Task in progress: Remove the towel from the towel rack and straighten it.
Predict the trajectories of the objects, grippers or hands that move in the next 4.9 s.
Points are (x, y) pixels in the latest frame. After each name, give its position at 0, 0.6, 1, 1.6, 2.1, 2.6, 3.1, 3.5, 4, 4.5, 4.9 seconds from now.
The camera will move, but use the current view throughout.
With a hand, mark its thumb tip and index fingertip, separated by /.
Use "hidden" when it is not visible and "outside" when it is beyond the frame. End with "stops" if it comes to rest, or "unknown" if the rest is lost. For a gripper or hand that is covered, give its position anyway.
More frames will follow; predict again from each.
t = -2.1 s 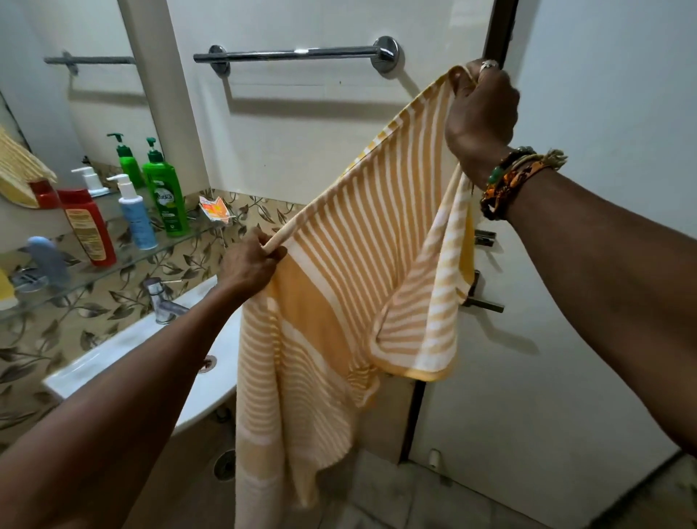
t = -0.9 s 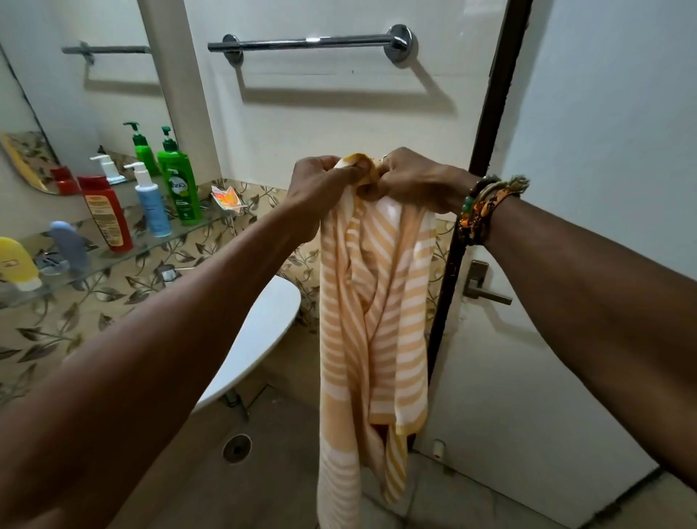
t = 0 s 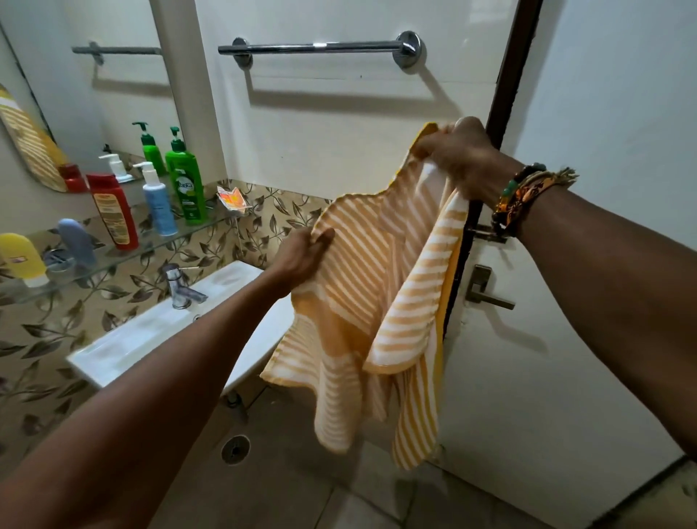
orange and white striped towel: (376, 294) (368, 351) (386, 329) (373, 327) (402, 346) (389, 335) (360, 361) (339, 344) (367, 354) (355, 327) (326, 342)
left hand: (334, 229)/(329, 251) (372, 199)/(368, 189) (326, 322)/(313, 316) (372, 225)/(385, 220) (329, 276)/(326, 277) (376, 225)/(369, 212) (366, 224)/(364, 230) (328, 196)/(329, 193) (350, 235)/(349, 238) (314, 195)/(324, 183) (320, 214)/(322, 208)
right hand: (419, 152)/(424, 152) (377, 212)/(374, 214) (415, 168)/(418, 164) (374, 228)/(358, 211) (403, 216)/(411, 216) (381, 228)/(361, 210) (381, 225)/(367, 192) (389, 244)/(387, 243) (362, 235)/(367, 232) (421, 296)/(418, 283) (408, 246)/(419, 247)

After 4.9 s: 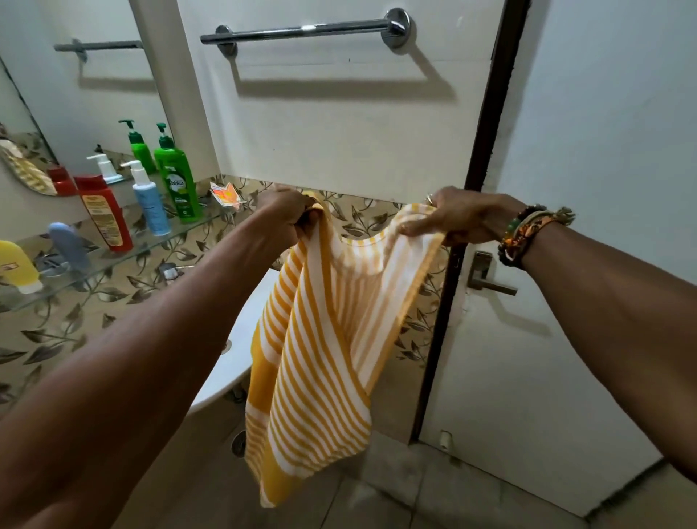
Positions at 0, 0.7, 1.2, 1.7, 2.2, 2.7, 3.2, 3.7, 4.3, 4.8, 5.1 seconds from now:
orange and white striped towel: (321, 338) (370, 342) (374, 339) (347, 363) (347, 357) (359, 346) (353, 353) (362, 348) (358, 333) (340, 330) (338, 331)
left hand: (310, 206)/(311, 200) (330, 211)/(337, 191) (366, 190)/(369, 195) (357, 184)/(354, 187) (355, 187)/(349, 189) (358, 186)/(352, 184) (355, 201)/(356, 209) (345, 236)/(359, 255) (333, 279)/(342, 291) (298, 264)/(292, 274) (308, 240)/(295, 254)
right hand: (401, 237)/(413, 236) (369, 191)/(372, 175) (376, 185)/(379, 182) (365, 183)/(358, 188) (364, 176)/(354, 195) (364, 172)/(355, 194) (368, 168)/(354, 181) (372, 157)/(359, 169) (405, 124)/(390, 133) (447, 154)/(433, 158) (471, 170)/(459, 172)

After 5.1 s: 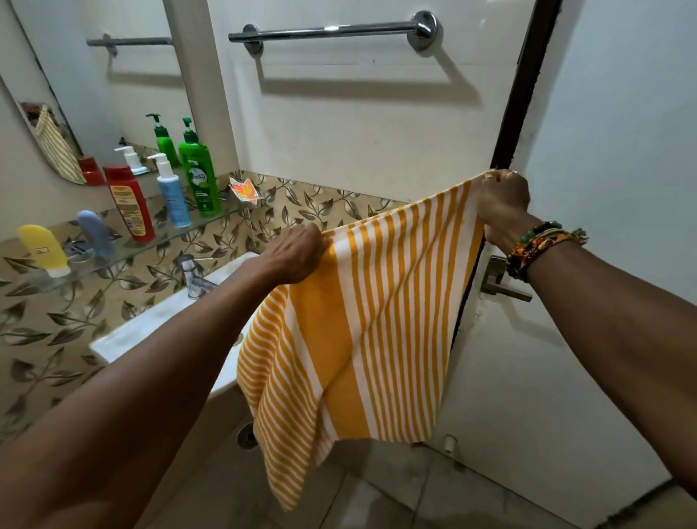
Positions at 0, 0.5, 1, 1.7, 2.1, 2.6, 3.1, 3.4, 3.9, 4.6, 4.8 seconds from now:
orange and white striped towel: (354, 327) (374, 325) (399, 324) (388, 337) (392, 325) (400, 335) (396, 332) (386, 326) (387, 326) (384, 343) (384, 345)
left hand: (329, 237)/(315, 250) (333, 242)/(319, 254) (344, 261)/(364, 283) (359, 304)/(368, 303) (378, 303)/(370, 295) (388, 295)/(377, 295) (329, 260)/(328, 263) (323, 241)/(331, 255) (346, 266)/(352, 267) (331, 280)/(330, 279) (335, 273)/(323, 284)
right hand: (493, 174)/(482, 175) (498, 163)/(487, 165) (422, 113)/(406, 121) (441, 119)/(424, 127) (429, 125)/(412, 130) (440, 128)/(421, 132) (469, 135)/(453, 137) (484, 150)/(467, 153) (504, 163)/(494, 166) (506, 171)/(499, 173) (507, 170)/(499, 173)

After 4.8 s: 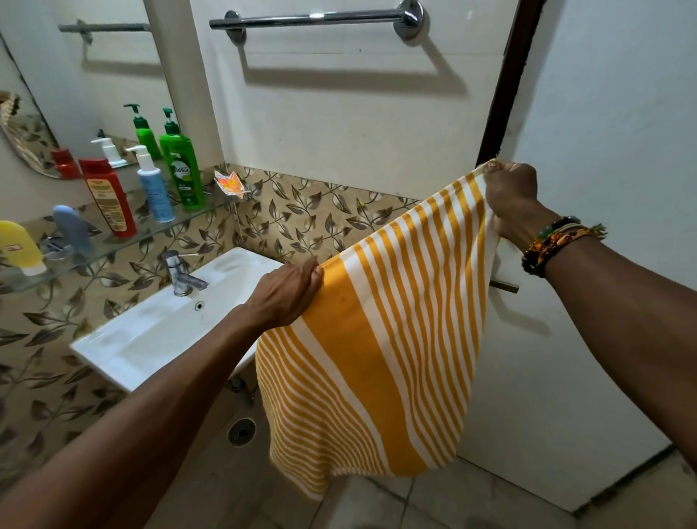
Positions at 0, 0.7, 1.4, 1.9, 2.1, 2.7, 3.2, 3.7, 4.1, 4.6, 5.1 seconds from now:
orange and white striped towel: (372, 338) (364, 328) (380, 358) (387, 352) (389, 342) (388, 341) (393, 336) (384, 320) (380, 325) (384, 342) (388, 326)
left hand: (323, 267)/(311, 278) (316, 239)/(316, 242) (366, 238)/(375, 234) (367, 251)/(369, 267) (352, 258)/(363, 279) (356, 305)/(370, 306) (343, 269)/(339, 285) (319, 248)/(318, 240) (331, 256)/(326, 270) (323, 295)/(325, 289) (336, 292)/(329, 294)
right hand: (494, 161)/(486, 165) (493, 193)/(481, 202) (368, 237)/(368, 225) (395, 222)/(392, 213) (416, 208)/(416, 198) (413, 195)/(415, 188) (426, 202)/(427, 196) (427, 196)/(427, 191) (430, 202)/(432, 198) (427, 207)/(427, 200) (443, 194)/(445, 187)

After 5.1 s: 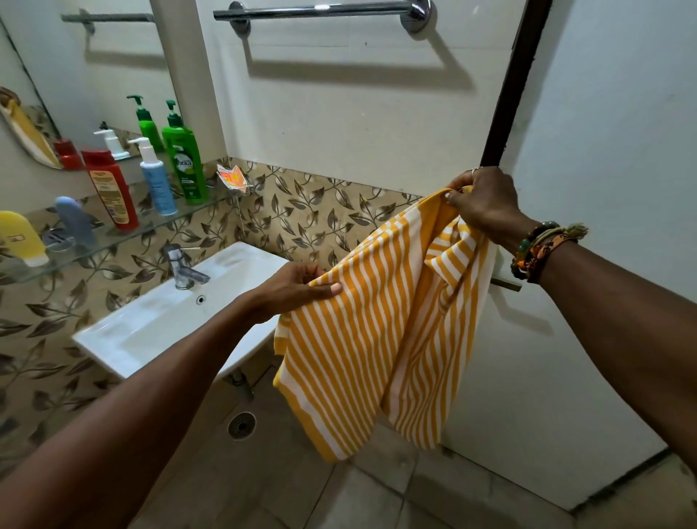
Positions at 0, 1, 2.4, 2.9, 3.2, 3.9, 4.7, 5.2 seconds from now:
orange and white striped towel: (390, 322) (405, 315) (399, 312) (397, 312) (399, 308) (396, 349) (380, 365) (379, 336)
left hand: (339, 287)/(332, 289) (346, 310)/(334, 290) (290, 271)/(293, 275) (282, 279)/(285, 276) (288, 283)/(282, 278) (322, 327)/(315, 331) (356, 284)/(364, 279) (372, 238)/(367, 233)
right hand: (448, 190)/(450, 183) (487, 175)/(483, 172) (498, 184)/(498, 180) (489, 188)/(489, 184) (493, 188)/(494, 184) (448, 211)/(448, 214) (408, 238)/(400, 227) (385, 238)/(382, 231)

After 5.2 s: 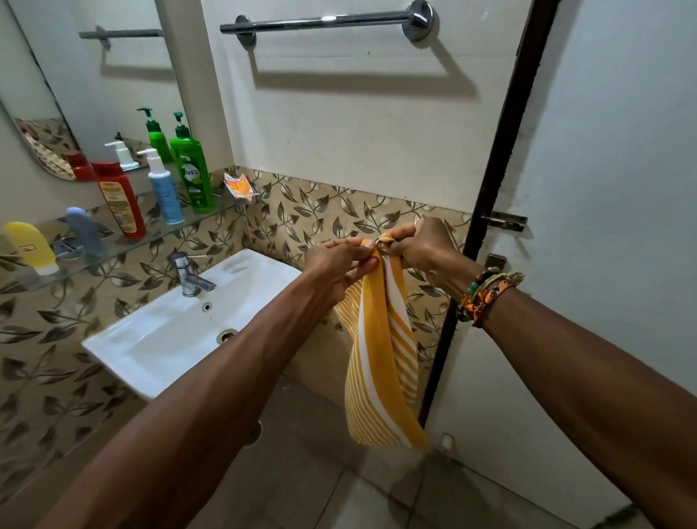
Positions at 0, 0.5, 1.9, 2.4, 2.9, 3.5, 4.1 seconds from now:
orange and white striped towel: (378, 349) (358, 398) (355, 367) (377, 337) (379, 309) (361, 341) (353, 320)
left hand: (371, 249)/(366, 244) (365, 258)/(361, 254) (343, 284)/(346, 265) (326, 320)/(315, 318) (312, 320)/(300, 310) (287, 239)/(284, 233) (256, 220)/(256, 211)
right hand: (385, 248)/(382, 241) (369, 256)/(377, 253) (387, 231)/(375, 227) (429, 185)/(416, 173) (462, 190)/(454, 180) (483, 233)/(477, 227) (473, 205)/(470, 197)

